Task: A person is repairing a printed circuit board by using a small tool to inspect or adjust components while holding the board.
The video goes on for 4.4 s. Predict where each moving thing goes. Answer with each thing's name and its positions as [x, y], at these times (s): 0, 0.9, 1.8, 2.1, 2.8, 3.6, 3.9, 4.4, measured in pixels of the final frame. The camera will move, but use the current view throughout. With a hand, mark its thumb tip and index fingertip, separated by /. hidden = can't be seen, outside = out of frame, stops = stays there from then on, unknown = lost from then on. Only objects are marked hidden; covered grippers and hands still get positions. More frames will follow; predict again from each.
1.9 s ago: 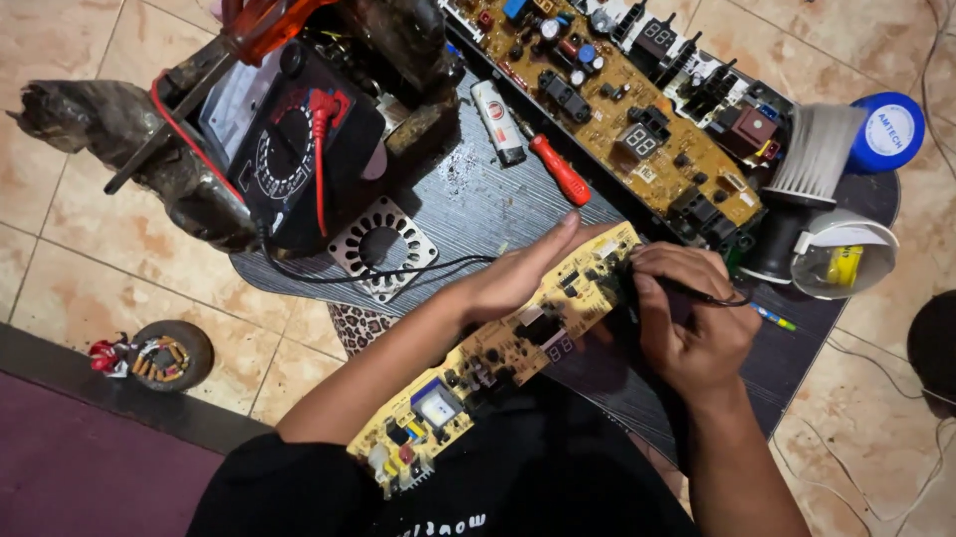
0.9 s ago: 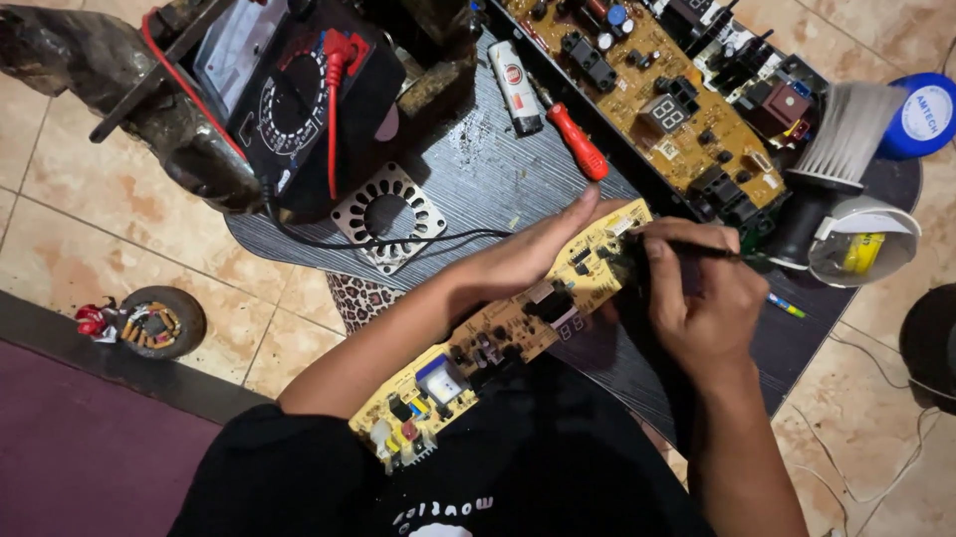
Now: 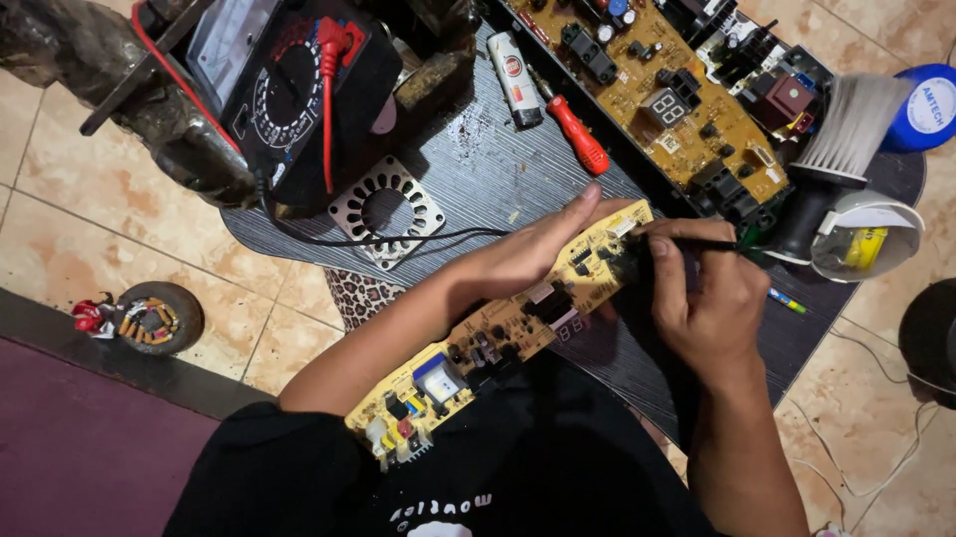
black tweezers: [698, 243] [697, 246] [689, 260] [695, 256] [696, 255] [702, 261] [701, 262] [709, 267]
right hand: [664, 234]/[660, 233] [663, 236]/[659, 239] [645, 244]/[649, 243] [646, 241]/[649, 236] [655, 242]/[658, 244] [659, 247]/[657, 250] stops

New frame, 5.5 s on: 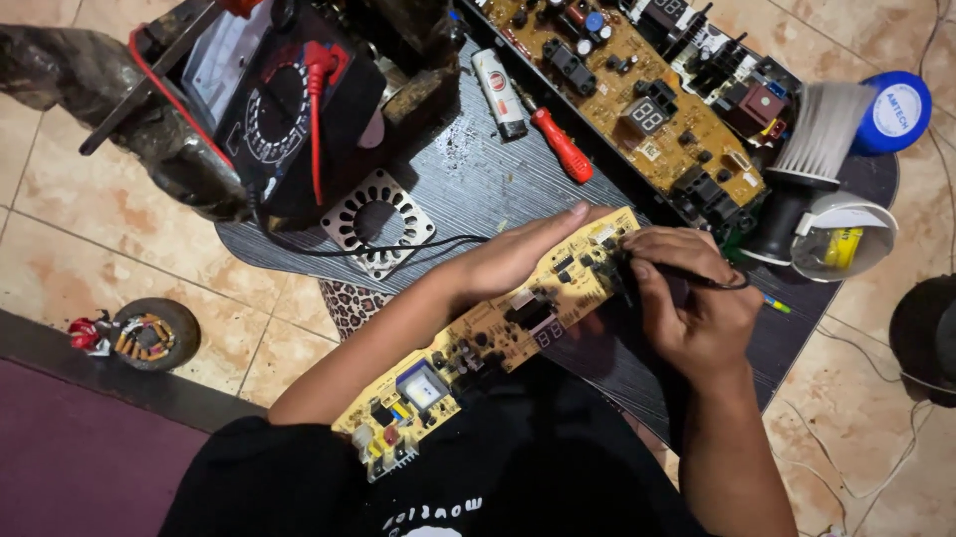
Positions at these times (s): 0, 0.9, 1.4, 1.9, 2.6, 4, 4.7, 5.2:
black tweezers: [677, 270] [673, 277] [651, 299] [640, 303] [655, 293] [663, 280] stops
left hand: [584, 197]/[605, 206] [567, 193]/[602, 214] [549, 183]/[614, 205] [540, 191]/[598, 203] [548, 190]/[609, 207] [558, 195]/[613, 207] stops
right hand: [634, 257]/[637, 252] [626, 261]/[631, 259] [611, 282]/[613, 276] [606, 276]/[604, 273] [619, 273]/[620, 270] [621, 262]/[622, 262] stops

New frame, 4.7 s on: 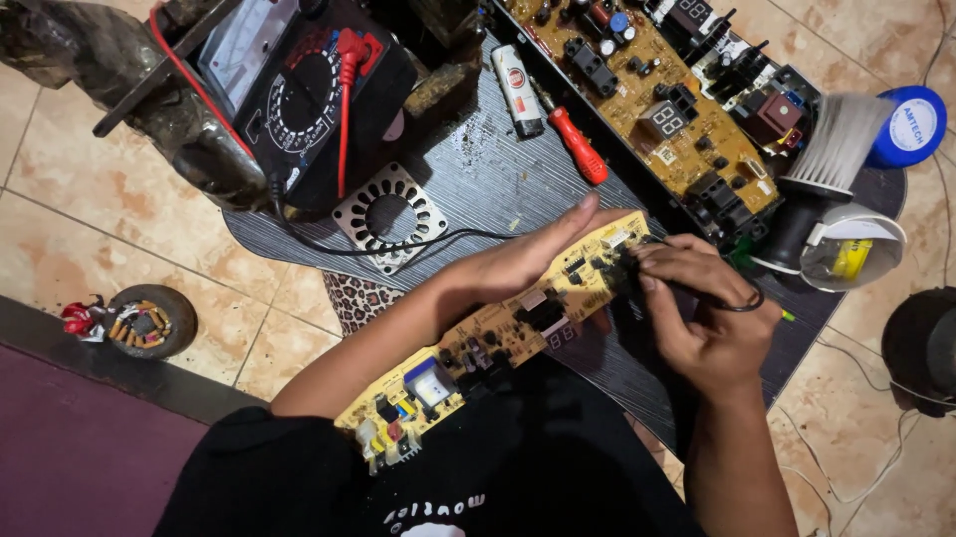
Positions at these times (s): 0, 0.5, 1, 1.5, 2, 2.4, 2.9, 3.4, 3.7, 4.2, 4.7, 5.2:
black tweezers: [683, 288] [678, 288] [676, 288] [678, 290] [674, 292] [670, 294] [671, 292] [669, 296] [674, 295] [665, 298] [686, 250] [675, 303]

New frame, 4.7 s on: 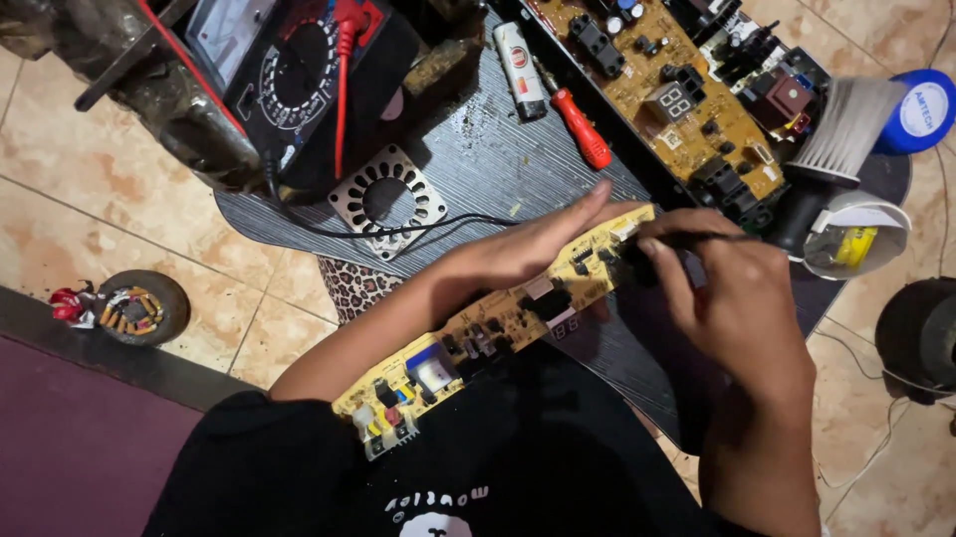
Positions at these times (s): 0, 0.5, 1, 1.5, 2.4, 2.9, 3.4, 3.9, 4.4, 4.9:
black tweezers: [695, 237] [683, 292] [677, 287] [685, 292] [682, 290] [683, 292] [686, 289] [682, 290] [752, 257] [741, 258]
left hand: [595, 188]/[635, 201] [590, 177]/[641, 198] [589, 187]/[631, 200] [592, 183]/[643, 199] [588, 172]/[628, 204] [593, 173]/[627, 205] [596, 176]/[624, 205] [592, 179]/[627, 209] [597, 169]/[641, 200] [590, 175]/[635, 204]
right hand: [649, 243]/[650, 248] [644, 273]/[650, 268] [643, 265]/[641, 258] [651, 271]/[649, 268] [649, 262]/[647, 262] [650, 266]/[646, 263] [651, 267]/[647, 261] [651, 269]/[647, 262] [724, 242]/[721, 237] [692, 238]/[694, 237]

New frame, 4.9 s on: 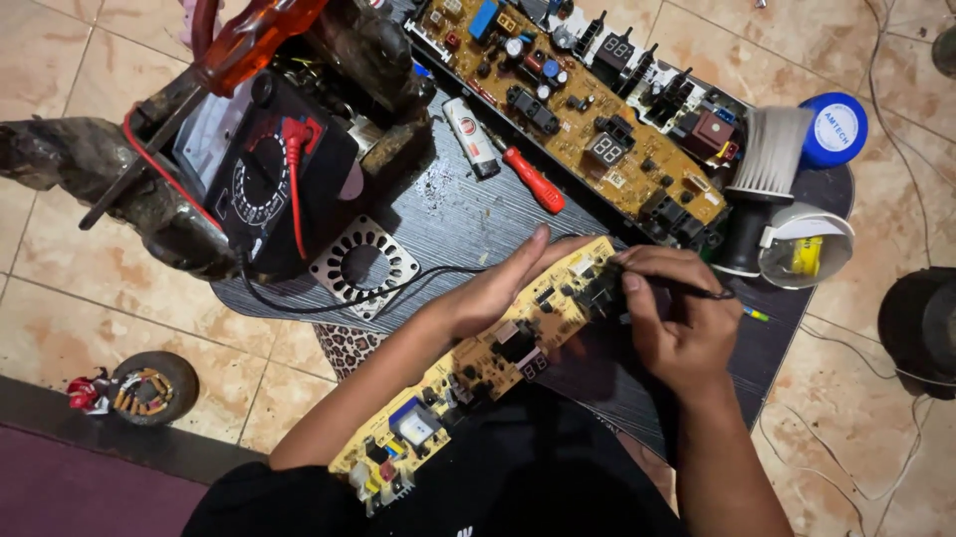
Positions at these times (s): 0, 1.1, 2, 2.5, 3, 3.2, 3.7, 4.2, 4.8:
black tweezers: [674, 285] [672, 273] [690, 273] [683, 275] [671, 285] [668, 279] [687, 253] [678, 275] [674, 251]
left hand: [532, 225]/[587, 242] [527, 226]/[585, 242] [558, 278]/[615, 231] [549, 275]/[593, 263] [553, 275]/[595, 266] [549, 274]/[588, 267] [541, 274]/[580, 269] [542, 274]/[582, 266] [554, 283]/[599, 269]
right hand: [628, 271]/[631, 269] [634, 254]/[635, 257] [659, 261]/[661, 259] [643, 261]/[646, 259] [627, 263]/[627, 265] [620, 262]/[621, 268] [644, 247]/[639, 248] [640, 260]/[641, 259] [642, 255]/[638, 251]

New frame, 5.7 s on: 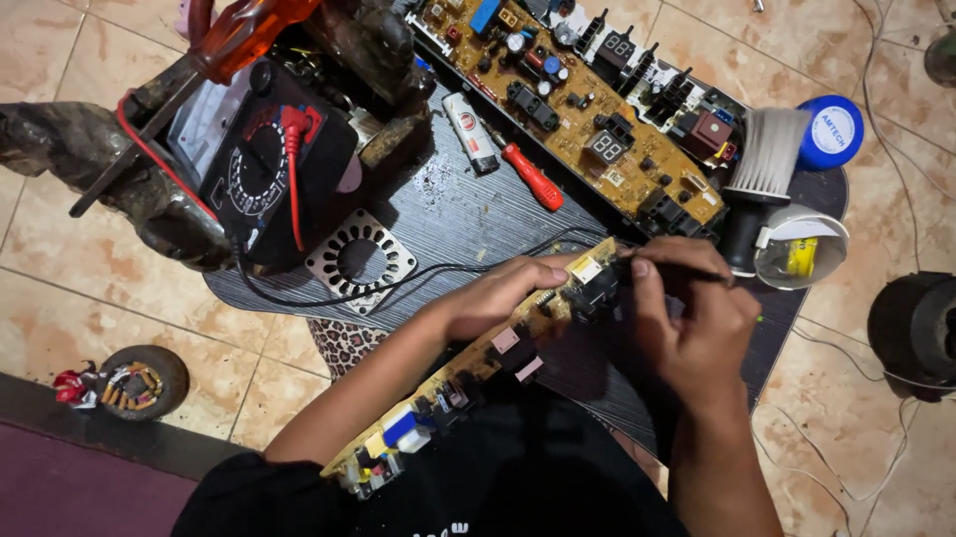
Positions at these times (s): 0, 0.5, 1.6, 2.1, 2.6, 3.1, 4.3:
black tweezers: [678, 270] [672, 244] [675, 277] [663, 288] [670, 287] [668, 285] [688, 279]
left hand: [548, 272]/[590, 261] [556, 277]/[598, 264] [558, 276]/[598, 258] [566, 279]/[599, 254] [563, 274]/[594, 252] [563, 275]/[597, 250] [558, 270]/[599, 238]
right hand: [642, 257]/[643, 256] [646, 246]/[641, 242] [636, 262]/[636, 262] [619, 269]/[618, 266] [627, 266]/[627, 266] [625, 267]/[627, 264] [644, 263]/[646, 258]

